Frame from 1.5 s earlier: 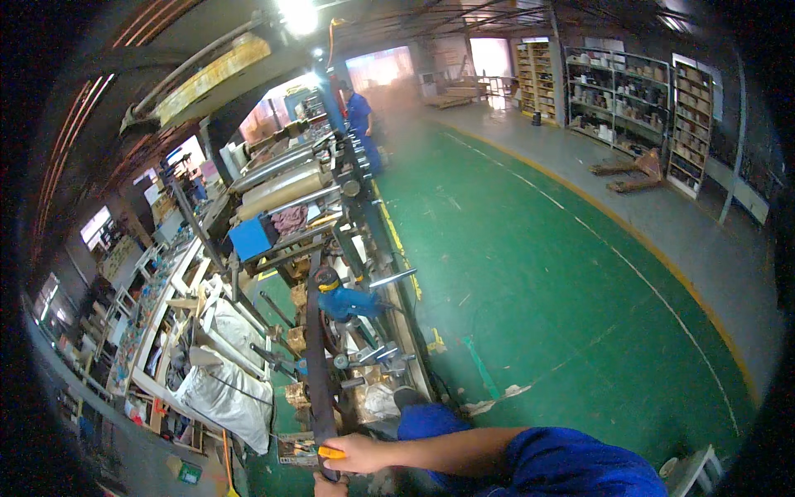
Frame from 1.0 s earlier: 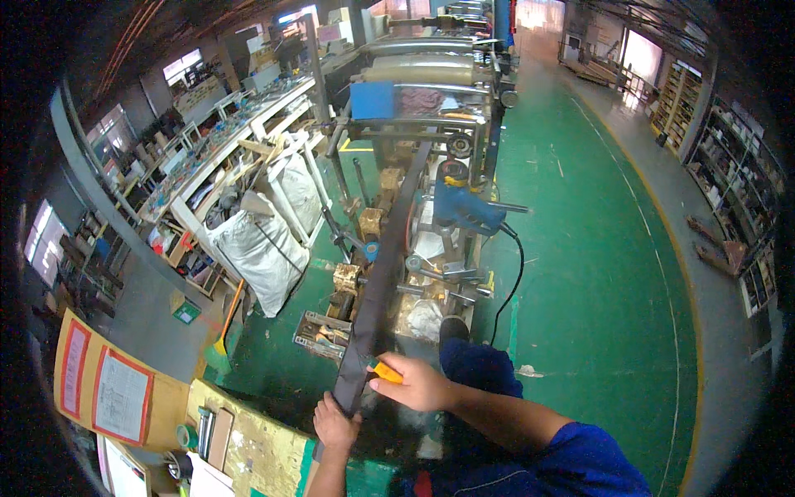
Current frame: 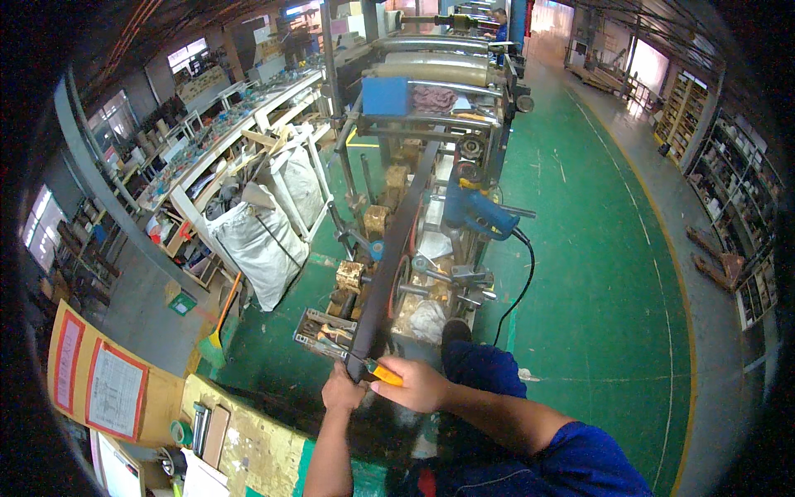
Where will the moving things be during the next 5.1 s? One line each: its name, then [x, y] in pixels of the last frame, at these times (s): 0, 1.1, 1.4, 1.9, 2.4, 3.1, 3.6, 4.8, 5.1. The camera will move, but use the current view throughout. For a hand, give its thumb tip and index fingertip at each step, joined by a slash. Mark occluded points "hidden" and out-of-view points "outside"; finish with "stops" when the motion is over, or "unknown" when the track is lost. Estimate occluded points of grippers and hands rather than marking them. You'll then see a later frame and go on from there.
yellow utility knife: [385, 374] [387, 373] [410, 388] [513, 425] [464, 438] [446, 428] [447, 421] [441, 426] [441, 424]
long dark laminated strip: [389, 267] [390, 255] [383, 269] [369, 291] [372, 290] [347, 324] [368, 298] [336, 336] [332, 338]
left hand: [366, 384]/[343, 371] [366, 371]/[341, 347] [357, 383]/[339, 369] [349, 407]/[324, 380] [359, 342]/[355, 305] [346, 368]/[340, 335] [368, 305]/[357, 308] [341, 363]/[326, 342] [340, 380]/[323, 358]
right hand: [374, 388]/[374, 369] [378, 386]/[380, 370] [404, 400]/[406, 382] [508, 437]/[512, 432] [466, 449]/[465, 445] [440, 434]/[441, 432] stops

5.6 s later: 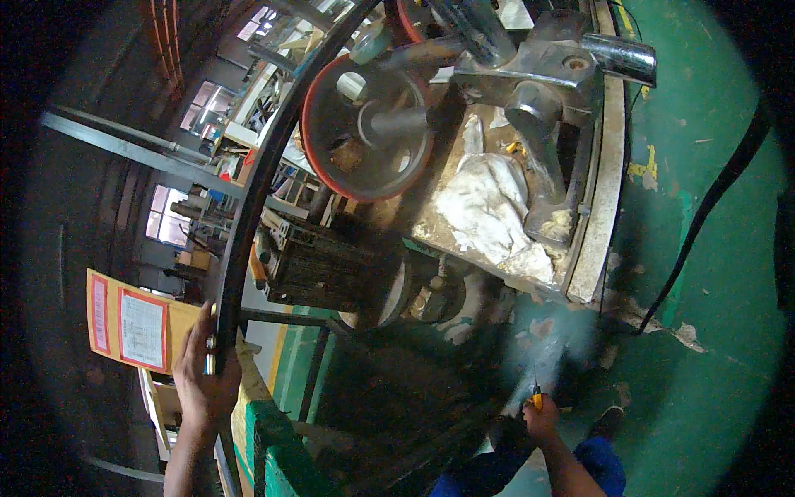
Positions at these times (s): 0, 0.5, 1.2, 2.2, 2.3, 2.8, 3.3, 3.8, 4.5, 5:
yellow utility knife: [537, 399] [538, 399] [547, 426] [544, 432] [544, 434] [537, 424] [539, 433] [539, 428] [419, 236] [281, 168]
long dark laminated strip: [236, 261] [241, 240] [228, 285] [236, 265] [237, 255] [232, 286] [227, 300] [241, 306] [347, 339] [338, 420]
left hand: [226, 350]/[208, 304] [240, 252]/[229, 224] [221, 319]/[210, 296] [236, 283]/[219, 287] [237, 269]/[220, 279] [229, 325]/[215, 318] [224, 416]/[228, 410] [236, 454]/[228, 435] outside/[269, 483] outside
right hand: [528, 406]/[530, 405] [528, 408]/[531, 405] [536, 433]/[540, 427] [532, 446]/[527, 437] [534, 446]/[529, 437] [528, 431]/[532, 426] [529, 441]/[525, 432] [527, 440]/[535, 436] [411, 294]/[418, 215] [274, 186]/[293, 139]

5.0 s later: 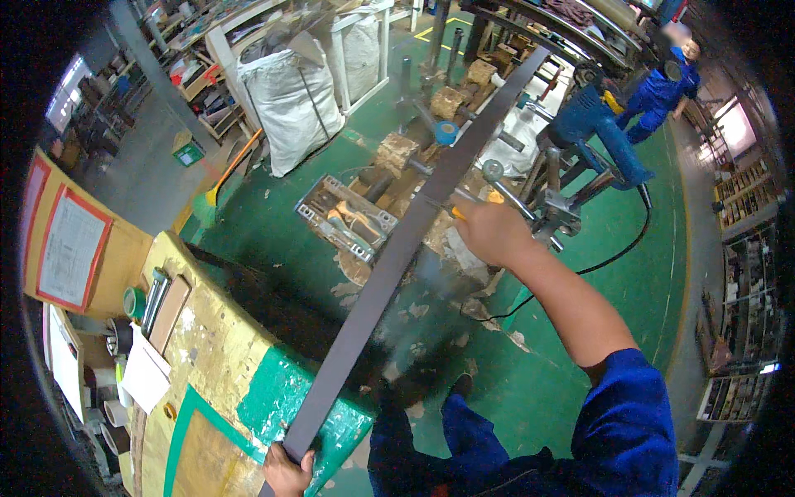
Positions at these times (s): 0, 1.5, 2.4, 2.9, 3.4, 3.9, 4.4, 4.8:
yellow utility knife: [456, 212] [392, 294] [333, 355] [327, 399] [324, 434] [422, 473] [420, 425] [412, 440]
long dark laminated strip: [342, 354] [286, 420] [269, 439] [255, 441] [218, 451] [203, 388] [206, 381] [209, 373]
long dark laminated strip: hidden [460, 152] [444, 175] [430, 187] [364, 277] [364, 277] [319, 353] [313, 324]
left hand: [313, 452]/[284, 452] [265, 480]/[241, 475] [251, 496]/[227, 488] outside/[218, 495] outside [200, 448]/[176, 428] [266, 401]/[263, 382] [260, 402]/[260, 390]
right hand: [461, 224]/[460, 199] [421, 323]/[422, 318] [341, 368]/[342, 348] [319, 396]/[323, 386] [340, 447]/[343, 438] [417, 481]/[424, 473] [417, 443]/[417, 433] [416, 444]/[411, 443]

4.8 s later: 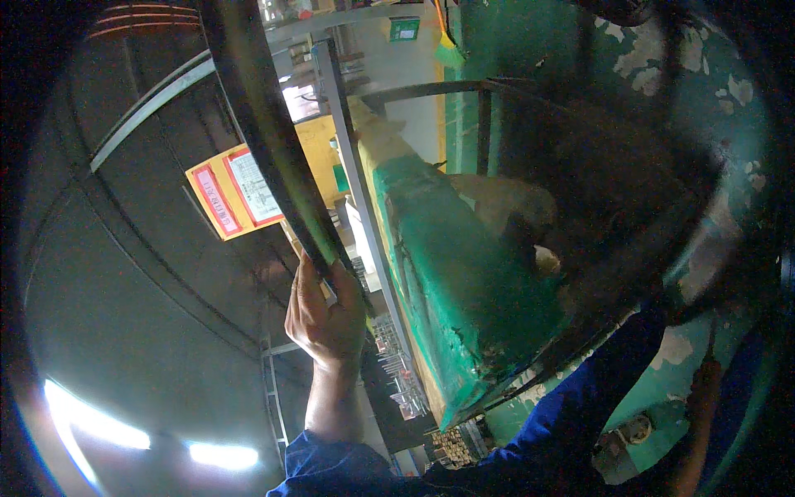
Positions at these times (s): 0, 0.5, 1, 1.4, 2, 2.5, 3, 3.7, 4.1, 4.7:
yellow utility knife: [709, 357] [717, 353] [715, 354] [714, 373] [730, 422] hidden hidden hidden hidden hidden
long dark laminated strip: [267, 124] [270, 136] [262, 83] [257, 69] outside hidden outside hidden hidden outside
left hand: [332, 267]/[305, 250] [343, 293]/[323, 280] [359, 276]/[326, 246] [375, 302]/[346, 269] [412, 310]/[396, 284] [399, 267]/[428, 247] [407, 225]/[439, 219] [434, 319]/[407, 273] [438, 263]/[408, 219] [433, 313]/[417, 289]
right hand: [709, 369]/[706, 361] [714, 370]/[715, 358] [712, 366]/[712, 365] [707, 384]/[707, 388] [715, 429]/[732, 422] unknown

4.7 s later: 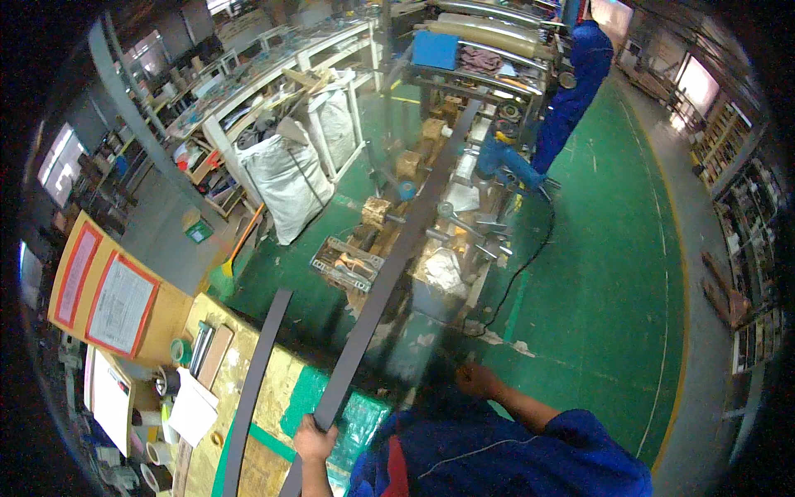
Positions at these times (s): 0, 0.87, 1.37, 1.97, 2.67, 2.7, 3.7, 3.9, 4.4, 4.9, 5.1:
yellow utility knife: [462, 370] [465, 344] [476, 363] [472, 355] [472, 347] [472, 346] [467, 266] [461, 239] [454, 177] [442, 184] [434, 192]
long dark laminated strip: [376, 302] [349, 391] [384, 289] [375, 319] [372, 321] [371, 325] [367, 334] [367, 339] [367, 347] [367, 364] [364, 373]
left hand: [336, 426]/[317, 423] [348, 427]/[330, 426] [353, 399]/[331, 399] [351, 423]/[329, 425] [358, 399]/[337, 399] [358, 401]/[337, 401] [357, 406]/[334, 412] [356, 416]/[333, 423] [358, 416]/[334, 423] [354, 431]/[331, 436] [352, 441]/[329, 446]
right hand: [459, 381]/[465, 378] [462, 353]/[464, 349] [472, 376]/[477, 371] [468, 367]/[475, 359] [467, 362]/[475, 355] [468, 360]/[476, 352] [470, 277]/[470, 263] [465, 249]/[468, 238] [456, 185]/[463, 178] [452, 189]/[451, 185] [444, 196]/[444, 194]

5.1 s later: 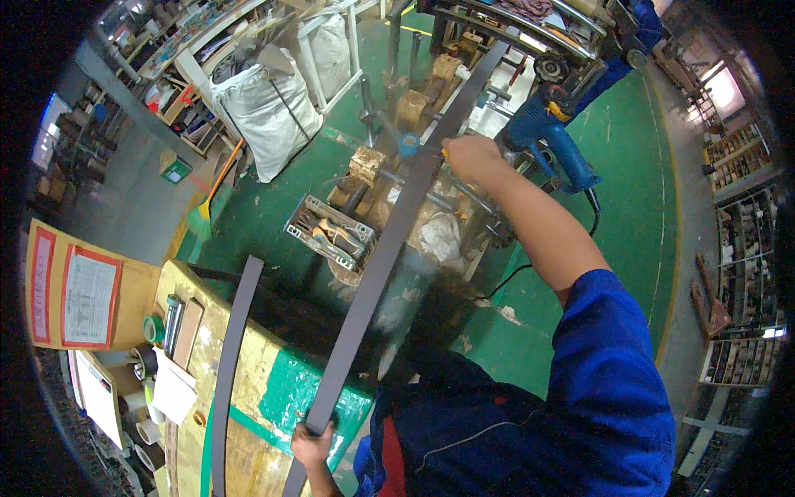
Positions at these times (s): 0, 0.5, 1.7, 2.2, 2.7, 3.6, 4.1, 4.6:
yellow utility knife: [443, 153] [441, 179] hidden [481, 290] [438, 341] [574, 335] [597, 366] [619, 284]
long dark laminated strip: [344, 350] [335, 369] [311, 401] [337, 422] [320, 444] [397, 458] [409, 452] [480, 492]
left hand: [331, 425]/[309, 430] [323, 441]/[302, 445] [297, 473]/[283, 473] outside outside outside outside outside
right hand: [456, 160]/[455, 156] [457, 189]/[451, 180] [407, 255]/[407, 247] [465, 297]/[471, 296] [416, 349]/[421, 323] [551, 342]/[558, 316] [569, 386]/[575, 353] [607, 295]/[606, 283]

